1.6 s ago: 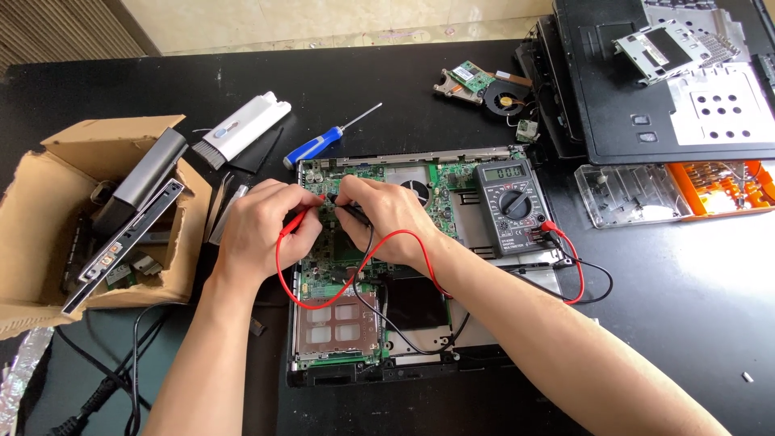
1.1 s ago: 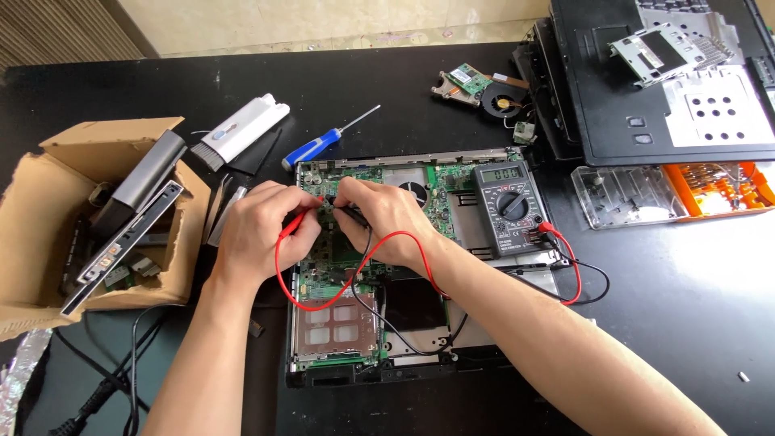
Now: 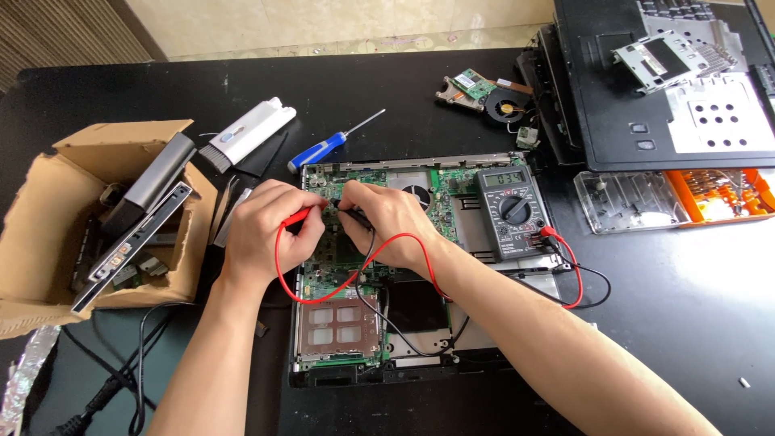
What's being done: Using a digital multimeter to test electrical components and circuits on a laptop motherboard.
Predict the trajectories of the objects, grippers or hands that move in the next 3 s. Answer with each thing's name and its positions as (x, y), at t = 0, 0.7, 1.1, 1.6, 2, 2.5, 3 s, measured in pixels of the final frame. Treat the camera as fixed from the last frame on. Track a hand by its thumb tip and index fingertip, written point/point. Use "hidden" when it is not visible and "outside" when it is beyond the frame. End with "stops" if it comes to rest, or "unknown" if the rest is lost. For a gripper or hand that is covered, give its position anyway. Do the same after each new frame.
black multimeter probe: (358, 218) (355, 218) (357, 217) (357, 217) (357, 218) (358, 218) (357, 192)
right hand: (342, 215)/(347, 216) (341, 217)/(346, 215) (342, 213)/(346, 216) (343, 214)/(348, 217) (343, 214)/(348, 217) (343, 213)/(348, 216) (343, 203)/(335, 186)

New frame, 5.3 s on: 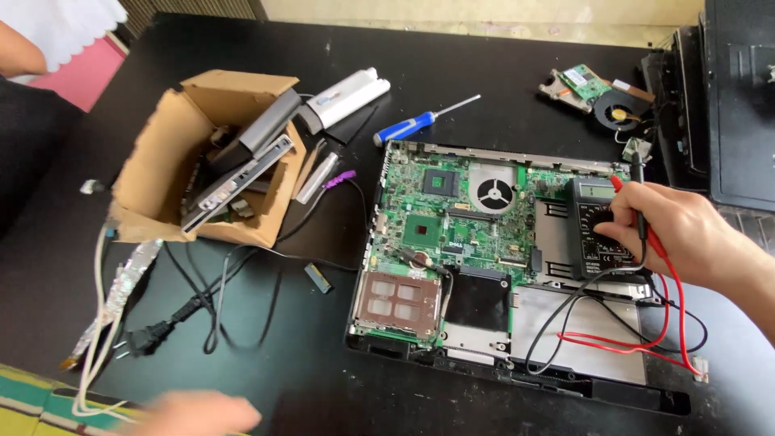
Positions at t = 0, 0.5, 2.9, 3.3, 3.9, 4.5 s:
red multimeter probe: (637, 216) (626, 226) (435, 285) (465, 286) (472, 223) (424, 174)
black multimeter probe: (638, 194) (625, 202) (442, 284) (457, 282) (485, 221) (454, 188)
black marker pen: (197, 179) (205, 141) hidden hidden (270, 128) (205, 125)
left hand: outside/(219, 379) (200, 153)/(205, 129) unknown
right hand: (600, 229)/(634, 228) (632, 225)/(627, 246) (453, 287)/(442, 289) (437, 277)/(449, 279) (436, 224)/(463, 220) (443, 191)/(441, 198)

